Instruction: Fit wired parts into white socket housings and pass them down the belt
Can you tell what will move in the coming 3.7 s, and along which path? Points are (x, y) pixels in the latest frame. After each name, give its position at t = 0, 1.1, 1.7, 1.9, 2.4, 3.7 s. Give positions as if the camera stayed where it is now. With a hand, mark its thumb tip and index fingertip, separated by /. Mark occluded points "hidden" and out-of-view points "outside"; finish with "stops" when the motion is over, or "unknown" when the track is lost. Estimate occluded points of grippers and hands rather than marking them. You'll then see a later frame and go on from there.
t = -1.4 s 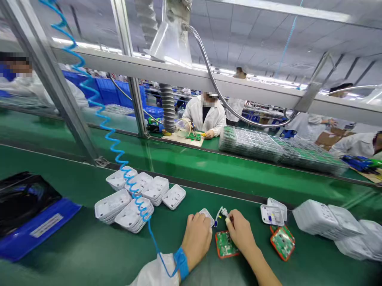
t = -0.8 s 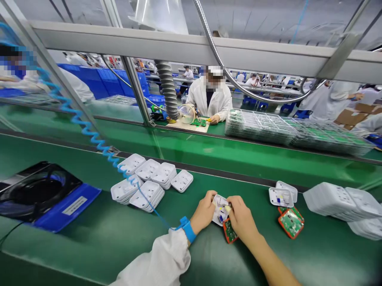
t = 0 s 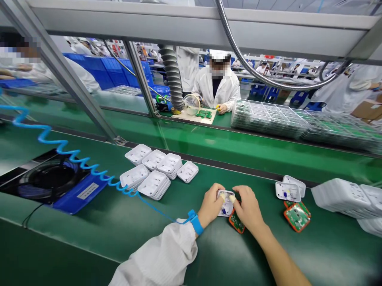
white socket housing: (226, 203) (225, 202) (221, 199) (222, 200) (223, 203) (263, 180)
orange-rimmed circuit board with wired part: (236, 222) (247, 205) (238, 195) (234, 200) (240, 229) (259, 209)
right hand: (234, 198)/(233, 194) (226, 202)/(224, 204) (227, 203)/(226, 203) (229, 201)/(230, 193) (230, 208)/(226, 198) (257, 188)/(257, 181)

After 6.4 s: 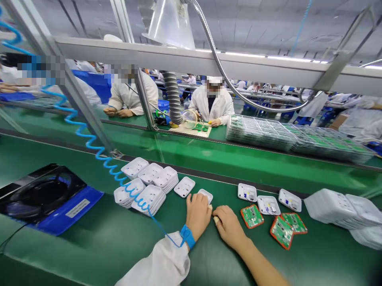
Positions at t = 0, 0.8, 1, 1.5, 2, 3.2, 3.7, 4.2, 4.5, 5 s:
white socket housing: (247, 192) (247, 192) (247, 192) (243, 198) (212, 154) (186, 148) stops
orange-rimmed circuit board with wired part: (252, 216) (252, 216) (252, 216) (252, 216) (195, 156) (175, 148) stops
white socket housing: (290, 200) (290, 200) (290, 200) (290, 200) (290, 200) (290, 200) (274, 180) (280, 170) stops
orange-rimmed circuit board with wired part: (294, 223) (294, 223) (294, 223) (294, 223) (294, 223) (294, 223) (258, 185) (280, 163) stops
left hand: (208, 206)/(210, 205) (222, 212)/(223, 206) (222, 212)/(223, 206) (224, 217)/(226, 210) (233, 234)/(234, 229) (231, 235)/(232, 234) (229, 237)/(232, 234) (228, 232)/(233, 233) (228, 232)/(235, 233) (228, 226)/(233, 227)
right hand: (218, 218)/(213, 217) (218, 202)/(213, 196) (219, 202)/(213, 195) (246, 193)/(242, 189) (222, 154)/(224, 155) (285, 183)/(282, 182) (286, 183)/(284, 183) (279, 177)/(281, 175) (273, 200)/(271, 197) (229, 191)/(225, 189)

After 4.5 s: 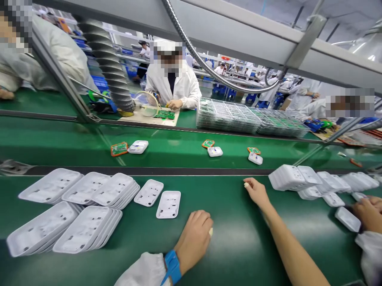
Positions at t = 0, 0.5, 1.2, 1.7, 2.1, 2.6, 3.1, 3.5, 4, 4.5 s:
left hand: (206, 232)/(214, 230) (205, 225)/(211, 224) (204, 227)/(210, 225) (203, 228)/(205, 225) (203, 228)/(204, 224) (183, 212)/(181, 193) (172, 206)/(174, 189) (174, 205)/(171, 191) (193, 219)/(196, 202) (194, 219)/(197, 215)
right hand: (246, 183)/(243, 181) (203, 186)/(199, 184) (197, 188)/(192, 186) stops

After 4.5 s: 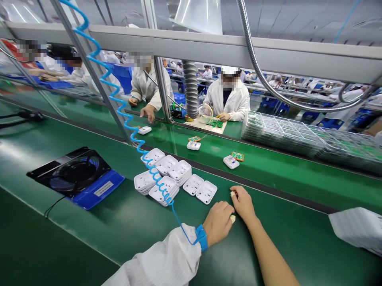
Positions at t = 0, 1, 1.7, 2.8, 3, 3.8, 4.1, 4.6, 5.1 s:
left hand: (231, 218)/(234, 215) (229, 216)/(227, 220) (229, 212)/(229, 218) (229, 211)/(226, 218) (230, 211)/(226, 218) (229, 212)/(223, 217) (229, 213)/(223, 218) (228, 211)/(228, 217) (227, 211)/(230, 216)

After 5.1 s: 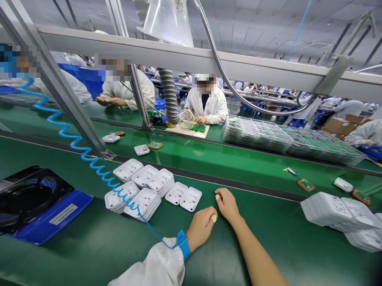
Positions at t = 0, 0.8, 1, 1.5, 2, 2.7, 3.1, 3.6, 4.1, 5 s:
orange-rimmed circuit board with wired part: (306, 185) (306, 185) (306, 185) (277, 172) (253, 167) (237, 218) (275, 221) (254, 232) (220, 230) (223, 236)
left hand: (212, 216)/(215, 221) (213, 216)/(216, 221) (213, 216)/(216, 221) (215, 215)/(217, 221) (215, 213)/(218, 218) (225, 217)/(227, 218) (241, 213)/(242, 212) (222, 217)/(223, 213) (218, 217)/(220, 215) (217, 217)/(221, 219)
right hand: (220, 196)/(215, 194) (224, 193)/(220, 190) (249, 182)/(247, 179) (276, 179)/(283, 178) (253, 181)/(257, 180) (233, 197)/(234, 196) (237, 195)/(235, 194) (229, 206)/(226, 206) (229, 213)/(224, 215) (225, 216)/(222, 220)

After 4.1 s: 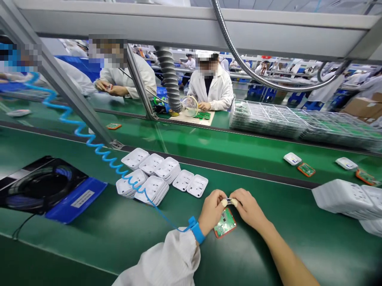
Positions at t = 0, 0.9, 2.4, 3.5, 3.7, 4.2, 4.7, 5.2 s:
white socket housing: (198, 186) (198, 186) (223, 201) (221, 202) (223, 201) (224, 202) (224, 203) (221, 202)
orange-rimmed circuit board with wired part: (225, 222) (225, 225) (234, 223) (255, 207) (256, 207) (245, 207) (246, 206) (246, 201)
left hand: (224, 202)/(226, 201) (224, 202)/(227, 204) (218, 200)/(222, 187) (222, 193)/(221, 192) (223, 194)/(224, 191) (222, 196)/(224, 193) (221, 197)/(224, 194) (218, 195)/(221, 189)
right hand: (235, 199)/(230, 201) (232, 202)/(228, 205) (236, 200)/(227, 193) (224, 206)/(221, 202) (227, 204)/(224, 200) (229, 202)/(226, 203) (228, 202)/(225, 205) (226, 204)/(224, 203)

